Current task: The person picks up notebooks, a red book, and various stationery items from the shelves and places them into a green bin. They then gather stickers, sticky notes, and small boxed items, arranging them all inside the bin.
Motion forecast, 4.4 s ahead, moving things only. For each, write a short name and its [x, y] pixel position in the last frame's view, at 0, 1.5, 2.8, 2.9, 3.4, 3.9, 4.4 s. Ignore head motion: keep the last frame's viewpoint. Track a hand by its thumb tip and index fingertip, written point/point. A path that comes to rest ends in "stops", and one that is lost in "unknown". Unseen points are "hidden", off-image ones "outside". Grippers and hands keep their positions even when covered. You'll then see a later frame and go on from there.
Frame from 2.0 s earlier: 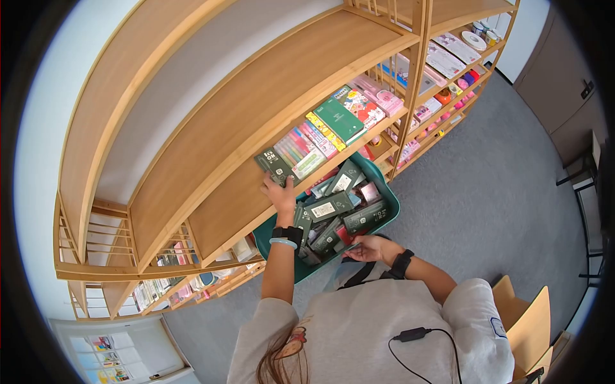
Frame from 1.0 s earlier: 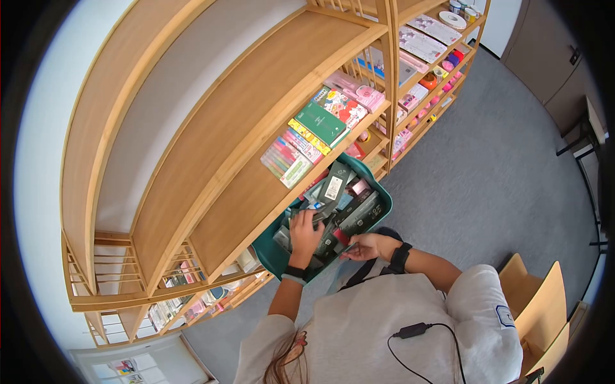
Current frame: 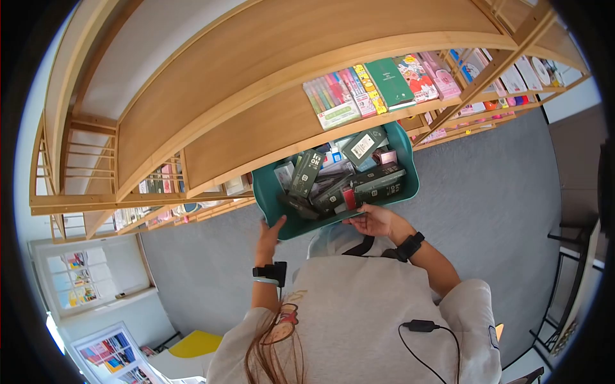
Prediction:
clear pack of colored markers: [331, 101] [331, 101] [306, 131] [313, 167] [308, 160] stops
slim pink stationery pack: [357, 93] [357, 93] [357, 93] [357, 93] [357, 93] [332, 95] [301, 148]
slim yellow box: [370, 89] [370, 89] [370, 89] [370, 89] [370, 89] [338, 83] [300, 135]
left hand: [275, 217]/[259, 212] [332, 223]/[340, 227] stops
right hand: [358, 209]/[348, 213] [411, 192]/[406, 188] [314, 161]/[307, 125] [323, 189]/[310, 153] [330, 126]/[341, 100] [342, 115]/[340, 91] [321, 162]/[306, 123]

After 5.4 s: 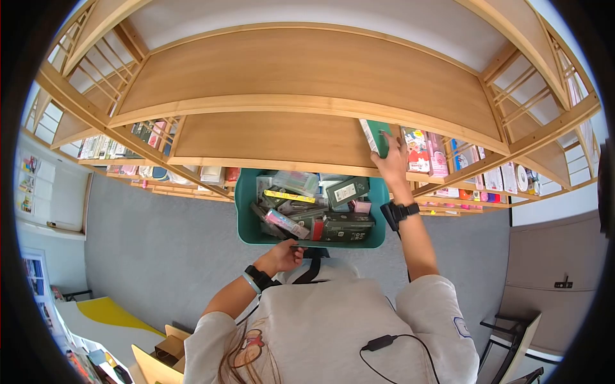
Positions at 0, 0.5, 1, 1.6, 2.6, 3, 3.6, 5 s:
green box with white lettering: [378, 137] [288, 225] [288, 225] [288, 225] [288, 225] [323, 214] [323, 221] [312, 229]
red and white cartoon box: [416, 151] [416, 151] [411, 145] [314, 181] [297, 193] stops
right hand: [373, 155]/[384, 133] [365, 165]/[379, 145] [399, 155]/[419, 143] [332, 206]/[331, 169] [309, 225]/[292, 214] [335, 213]/[337, 195] [342, 205]/[340, 194] [333, 233]/[332, 207]

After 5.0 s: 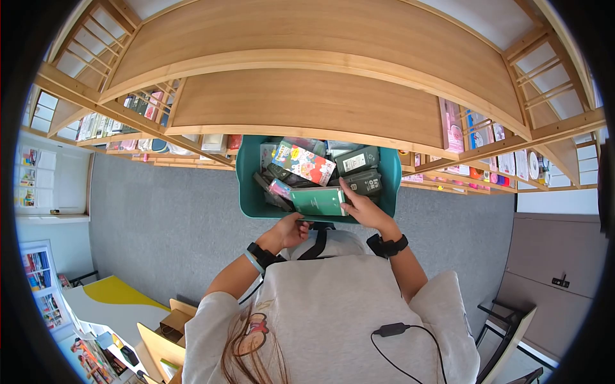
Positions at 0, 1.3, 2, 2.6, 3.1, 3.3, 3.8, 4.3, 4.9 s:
green box with white lettering: [319, 202] [366, 163] [378, 176] [325, 196] [313, 199] [315, 200] [316, 202] [318, 206] [320, 206]
right hand: [341, 206]/[341, 178] [392, 165]/[397, 143] [410, 166]/[405, 157] [354, 182]/[351, 172] [338, 190]/[340, 173] [333, 197]/[338, 177] [334, 201]/[345, 174] [352, 193]/[348, 180] [357, 194]/[356, 188]

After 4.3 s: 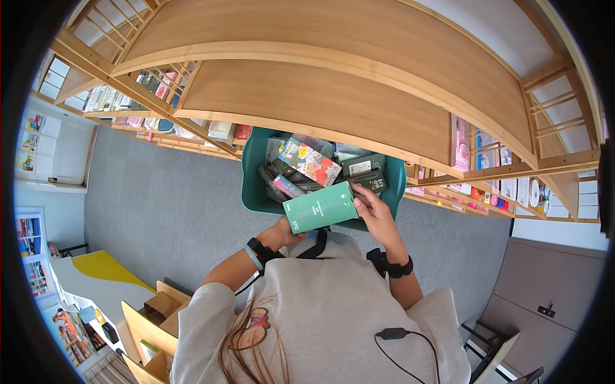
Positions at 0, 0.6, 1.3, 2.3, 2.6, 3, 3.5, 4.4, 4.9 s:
right hand: [357, 199]/[354, 185] [362, 201]/[361, 195] [359, 201]/[360, 200] [366, 211]/[360, 191] [363, 212]/[365, 198] [364, 202]/[368, 192] [358, 201]/[359, 191] [353, 206]/[356, 193] [349, 212]/[357, 189]

